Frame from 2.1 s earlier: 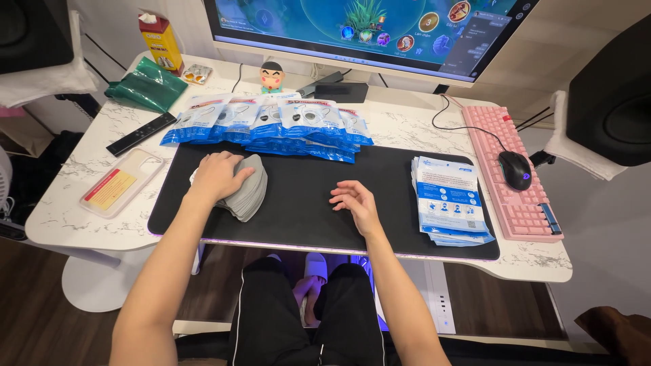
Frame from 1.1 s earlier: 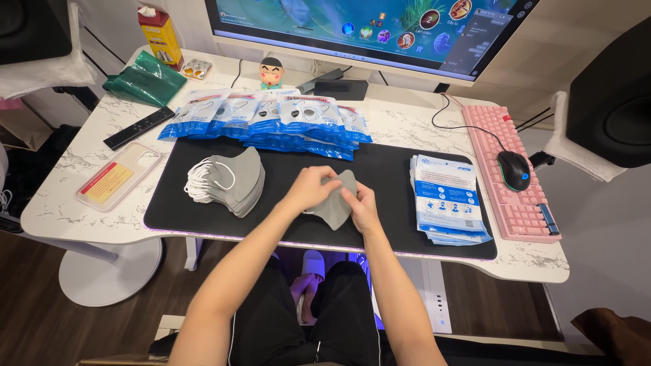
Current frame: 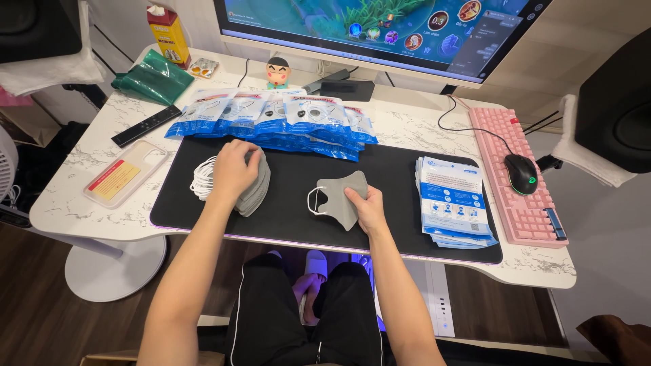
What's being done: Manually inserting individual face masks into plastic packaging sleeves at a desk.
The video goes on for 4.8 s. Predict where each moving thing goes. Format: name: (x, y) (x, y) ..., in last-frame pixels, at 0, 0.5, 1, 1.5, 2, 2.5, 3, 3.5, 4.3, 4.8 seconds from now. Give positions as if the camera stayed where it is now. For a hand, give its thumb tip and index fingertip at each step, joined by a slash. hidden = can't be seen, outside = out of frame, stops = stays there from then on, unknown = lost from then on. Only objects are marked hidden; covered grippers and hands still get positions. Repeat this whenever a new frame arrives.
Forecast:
bunch of grey face masks: (340, 199) (341, 198) (342, 197) (342, 197) (354, 198) (349, 204) (346, 203) stops
grey face mask: (255, 179) (253, 176) (253, 175) (253, 173) (332, 192) (348, 201) (345, 201) hidden hidden hidden
grey face mask: hidden hidden hidden hidden (241, 177) (241, 177) (241, 177) (255, 181) (254, 177) (255, 175)
left hand: (257, 151)/(257, 151) (252, 159)/(244, 155) (245, 159)/(243, 153) (246, 151)/(244, 150) (330, 170)/(330, 168) (351, 180)/(348, 178) (345, 180)/(343, 180) (262, 152)/(261, 150) (251, 159)/(247, 154) (246, 157)/(247, 155)

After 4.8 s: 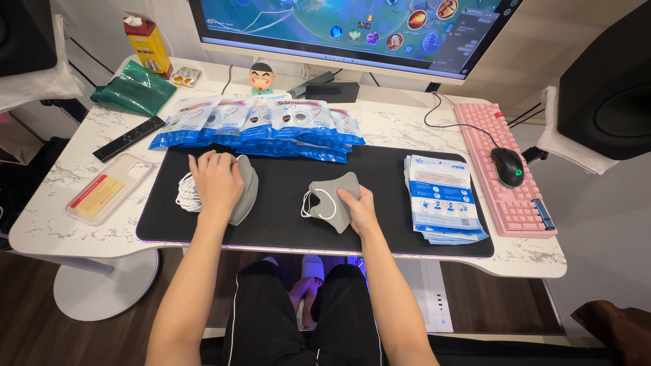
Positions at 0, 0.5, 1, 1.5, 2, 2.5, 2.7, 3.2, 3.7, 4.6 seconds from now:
grey face mask: (243, 183) (307, 191) (343, 203) hidden hidden hidden hidden hidden hidden hidden
grey face mask: hidden (233, 186) (233, 186) (233, 186) (233, 186) (233, 186) (241, 184) (240, 184) (241, 184) (330, 193)
left hand: (234, 165)/(234, 163) (300, 171)/(304, 166) (339, 185)/(341, 177) (337, 182)/(339, 175) (336, 183)/(336, 177) (245, 158)/(245, 155) (236, 165)/(234, 161) (237, 165)/(231, 165) (233, 167)/(230, 166) (320, 174)/(320, 170)
right hand: (335, 187)/(339, 190) (336, 187)/(339, 191) (358, 170)/(351, 184) (339, 193)/(341, 193) (337, 190)/(338, 190) stops

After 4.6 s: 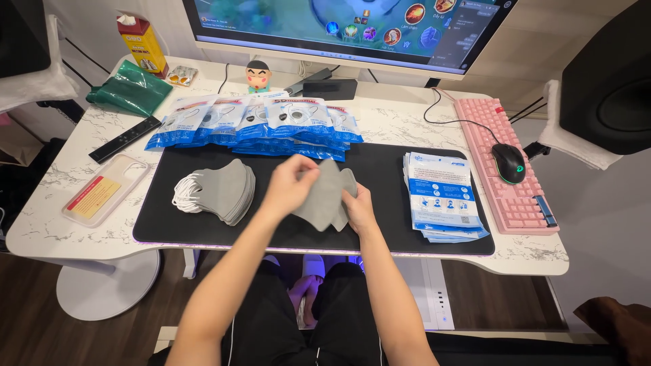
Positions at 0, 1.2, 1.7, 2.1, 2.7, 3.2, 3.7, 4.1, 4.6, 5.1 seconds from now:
bunch of grey face masks: (345, 199) (339, 200) (330, 198) (330, 197) (331, 197) (332, 197) (331, 198) (339, 201) (338, 202) (333, 199)
grey face mask: (320, 195) (337, 199) hidden hidden hidden hidden hidden hidden hidden hidden
grey face mask: (223, 188) (223, 188) (223, 188) (231, 187) (232, 185) (236, 184) (272, 179) (338, 199) hidden hidden
left hand: (316, 172)/(316, 169) (334, 179)/(327, 176) (237, 161)/(233, 161) (228, 167)/(226, 168) (228, 166)/(223, 167) (224, 167)/(223, 168) (263, 156)/(264, 156) (335, 177)/(335, 172) (337, 179)/(335, 176) (325, 176)/(323, 172)
right hand: (331, 188)/(333, 187) (336, 189)/(336, 187) (335, 189)/(334, 185) (335, 189)/(335, 185) (336, 188)/(335, 185) (336, 188)/(335, 184) (336, 189)/(336, 186) (355, 173)/(339, 178) (335, 187)/(336, 188) (337, 187)/(337, 186)

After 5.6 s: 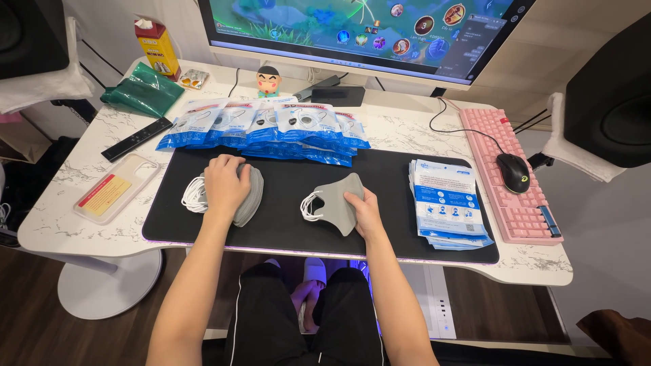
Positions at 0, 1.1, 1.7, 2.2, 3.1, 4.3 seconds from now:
grey face mask: (247, 190) (247, 189) (247, 189) (245, 189) (345, 205) hidden
left hand: (247, 166)/(244, 163) (239, 168)/(235, 167) (232, 168)/(234, 167) (237, 167)/(237, 167) (349, 180)/(348, 180) (280, 168)/(273, 165)

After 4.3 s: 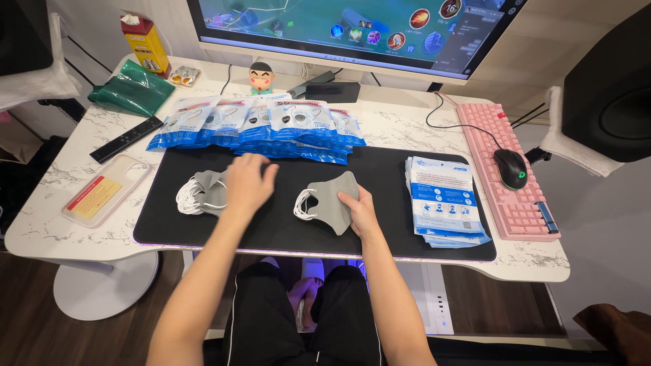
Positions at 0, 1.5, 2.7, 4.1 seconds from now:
grey face mask: (218, 190) (239, 190) (333, 203) hidden
left hand: (274, 166)/(267, 164) (230, 167)/(229, 167) (336, 179)/(336, 175) (258, 161)/(250, 163)

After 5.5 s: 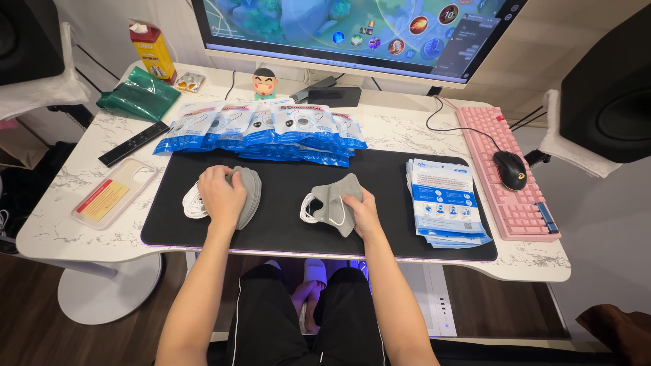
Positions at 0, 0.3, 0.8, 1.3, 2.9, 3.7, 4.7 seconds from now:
bunch of grey face masks: (337, 203) (337, 203) (346, 205) (346, 208) (335, 203) (336, 204) (349, 210)
grey face mask: (245, 192) (244, 190) (322, 199) (347, 205) hidden hidden hidden
grey face mask: hidden hidden (231, 194) (231, 194) (231, 194) (239, 197) (332, 201)
left hand: (235, 176)/(232, 174) (236, 170)/(232, 171) (327, 175)/(323, 171) (349, 183)/(344, 180) unknown
right hand: (341, 196)/(342, 192) (340, 195)/(342, 192) (340, 196)/(342, 193) (360, 179)/(343, 188) (343, 197)/(342, 189) stops

